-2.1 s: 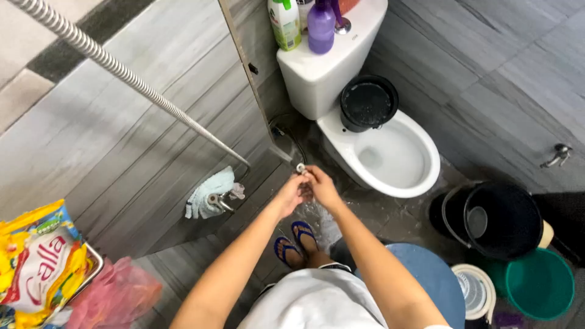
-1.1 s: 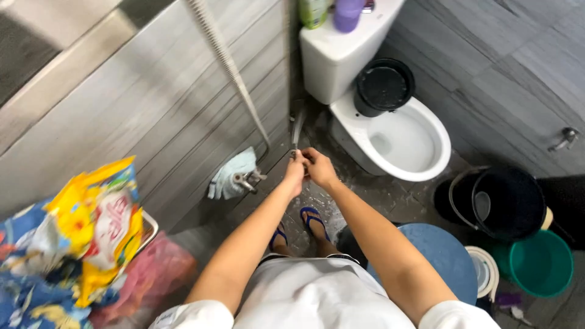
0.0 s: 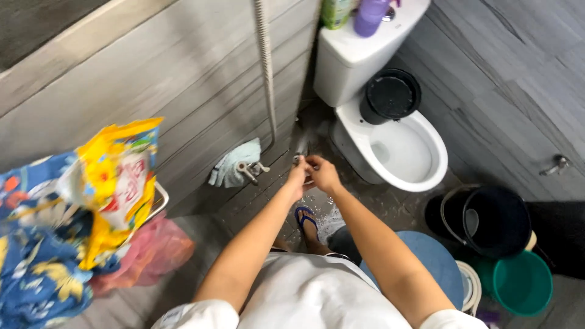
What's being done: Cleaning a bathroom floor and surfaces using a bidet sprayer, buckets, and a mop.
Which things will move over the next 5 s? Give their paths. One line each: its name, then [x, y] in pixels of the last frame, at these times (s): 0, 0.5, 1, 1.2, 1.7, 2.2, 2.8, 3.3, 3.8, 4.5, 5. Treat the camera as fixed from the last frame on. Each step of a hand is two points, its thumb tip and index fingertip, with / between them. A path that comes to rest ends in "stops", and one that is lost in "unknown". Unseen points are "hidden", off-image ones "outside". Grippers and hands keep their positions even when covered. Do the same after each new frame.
chrome bidet sprayer with hose: [303, 164] [296, 164] [302, 149] [303, 147] [311, 140] [325, 136] [294, 140] [309, 139] [326, 131] [424, 152] [484, 107]
left hand: [301, 156]/[309, 168] [288, 158]/[295, 166] [298, 141]/[301, 153] [299, 138]/[301, 151] [307, 132]/[310, 144] [323, 130]/[323, 142] [291, 135]/[294, 147] [305, 134]/[309, 147] [321, 129]/[324, 133] [402, 145]/[399, 151] [492, 95]/[481, 101]
right hand: [303, 165]/[305, 158] [299, 164]/[301, 160] [305, 151]/[309, 149] [307, 148]/[309, 146] [313, 142]/[317, 140] [327, 137]/[329, 137] [299, 141]/[301, 139] [317, 140]/[317, 138] [328, 132]/[330, 126] [441, 140]/[426, 142] [501, 89]/[484, 95]

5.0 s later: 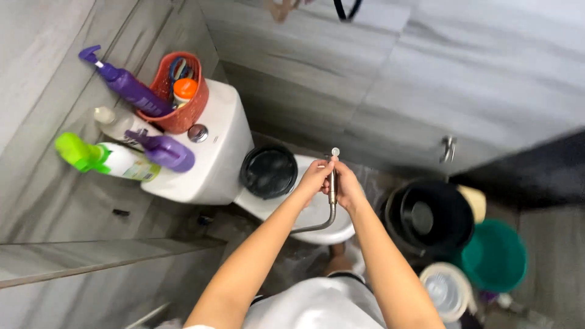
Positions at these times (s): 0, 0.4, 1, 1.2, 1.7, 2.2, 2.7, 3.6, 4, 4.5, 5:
chrome bidet sprayer with hose: [333, 175] [355, 115] [340, 108] [339, 109] [324, 108] [301, 118] [309, 116] [252, 78] [266, 87] [249, 93] [258, 95]
left hand: [332, 162]/[331, 166] [357, 112]/[348, 106] [341, 108]/[325, 98] [340, 110]/[324, 100] [326, 107]/[321, 103] [305, 116]/[301, 114] [309, 114]/[308, 115] [250, 86]/[251, 85] [263, 89]/[269, 90] [245, 95]/[256, 100] [254, 95]/[264, 101]
right hand: [334, 157]/[325, 168] [357, 107]/[350, 107] [341, 95]/[330, 103] [340, 96]/[331, 105] [325, 109]/[318, 109] [304, 120]/[300, 114] [310, 114]/[303, 115] [250, 73]/[246, 79] [268, 87]/[268, 92] [252, 94]/[253, 91] [261, 96]/[262, 93]

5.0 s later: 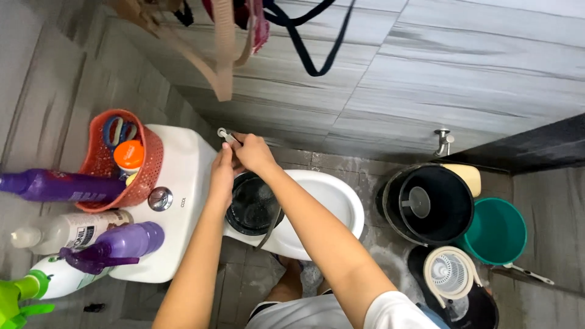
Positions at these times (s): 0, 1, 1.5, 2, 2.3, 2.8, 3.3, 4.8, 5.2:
chrome bidet sprayer with hose: [229, 140] [288, 145] [285, 149] [279, 136] [302, 131] [315, 98] [299, 92] [281, 121] [285, 120]
left hand: [225, 145]/[238, 143] [285, 153]/[292, 150] [274, 175]/[280, 166] [267, 169]/[272, 162] [304, 140]/[298, 130] [315, 107]/[318, 101] [303, 112]/[308, 106] [288, 139]/[282, 136] [292, 125]/[285, 128]
right hand: [233, 141]/[234, 134] [290, 147]/[291, 145] [283, 151]/[284, 150] [273, 127]/[269, 136] [301, 115]/[295, 123] [314, 82]/[306, 93] [297, 75]/[293, 86] [280, 103]/[275, 115] [289, 107]/[283, 116]

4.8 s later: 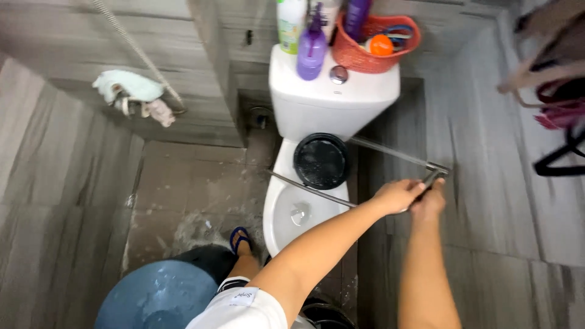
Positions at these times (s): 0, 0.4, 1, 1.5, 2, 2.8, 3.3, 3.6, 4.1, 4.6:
chrome bidet sprayer with hose: [429, 181] [433, 184] [436, 191] [404, 170] [314, 123] [255, 65] [235, 76] [218, 74] [196, 87] [151, 99]
left hand: [424, 185]/[418, 182] [437, 188]/[425, 185] [439, 201]/[428, 195] [410, 177]/[398, 176] [301, 118]/[315, 124] [252, 60]/[266, 83] [230, 82]/[237, 105] [217, 83]/[231, 99] [197, 91]/[210, 108] [152, 92]/[168, 108]
right hand: [442, 180]/[427, 177] [444, 187]/[431, 183] [444, 194]/[434, 190] [419, 163]/[402, 167] [316, 110]/[309, 125] [252, 58]/[250, 63] [232, 65]/[235, 74] [215, 62]/[219, 71] [197, 70]/[195, 79] [142, 79]/[139, 97]

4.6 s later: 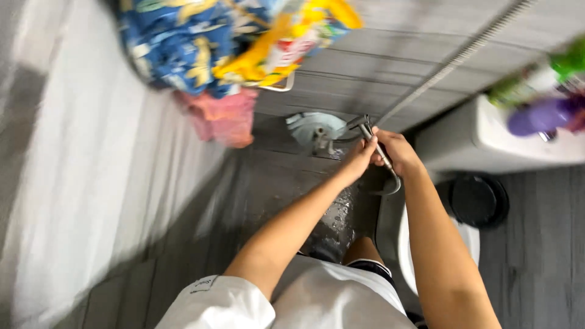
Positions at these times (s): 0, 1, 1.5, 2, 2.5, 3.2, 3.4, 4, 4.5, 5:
chrome bidet sprayer with hose: [374, 143] [312, 123] [307, 136] [295, 164] [278, 203] [293, 169] [297, 171] [293, 179] [276, 240] outside
left hand: [375, 136]/[379, 149] [318, 133]/[322, 124] [311, 153]/[310, 145] [292, 174]/[293, 165] [276, 209]/[276, 199] [298, 167]/[301, 165] [298, 171]/[304, 165] [294, 184]/[292, 182] [281, 248]/[271, 246] outside
right hand: [375, 127]/[367, 142] [304, 117]/[313, 127] [297, 127]/[304, 137] [285, 159]/[293, 167] [271, 200]/[281, 207] [287, 166]/[291, 171] [290, 168]/[295, 172] [285, 175]/[290, 181] [265, 232]/[267, 239] outside

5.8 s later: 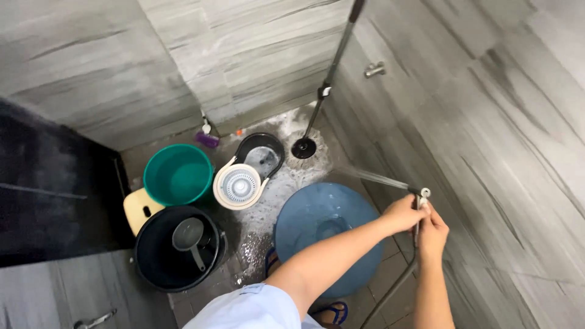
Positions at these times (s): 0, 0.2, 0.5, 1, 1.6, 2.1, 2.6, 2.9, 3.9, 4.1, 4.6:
chrome bidet sprayer with hose: [420, 207] [415, 206] [408, 203] [447, 232] [506, 291] outside [484, 313] [486, 304] [497, 272] [485, 248] [454, 213]
left hand: [428, 209]/[419, 207] [422, 207]/[414, 206] [414, 206]/[406, 204] [459, 237]/[452, 219] [515, 299]/[511, 292] outside [483, 299]/[468, 304] [488, 293]/[471, 296] [504, 280]/[491, 257] [492, 253]/[482, 232] [462, 217]/[447, 201]
right hand: [425, 207]/[421, 199] [420, 203]/[413, 200] [413, 203]/[408, 197] [456, 232]/[452, 223] [515, 293]/[511, 284] outside [501, 312]/[485, 310] [502, 306]/[486, 304] [509, 272]/[498, 265] [496, 246]/[484, 244] [459, 210]/[449, 210]

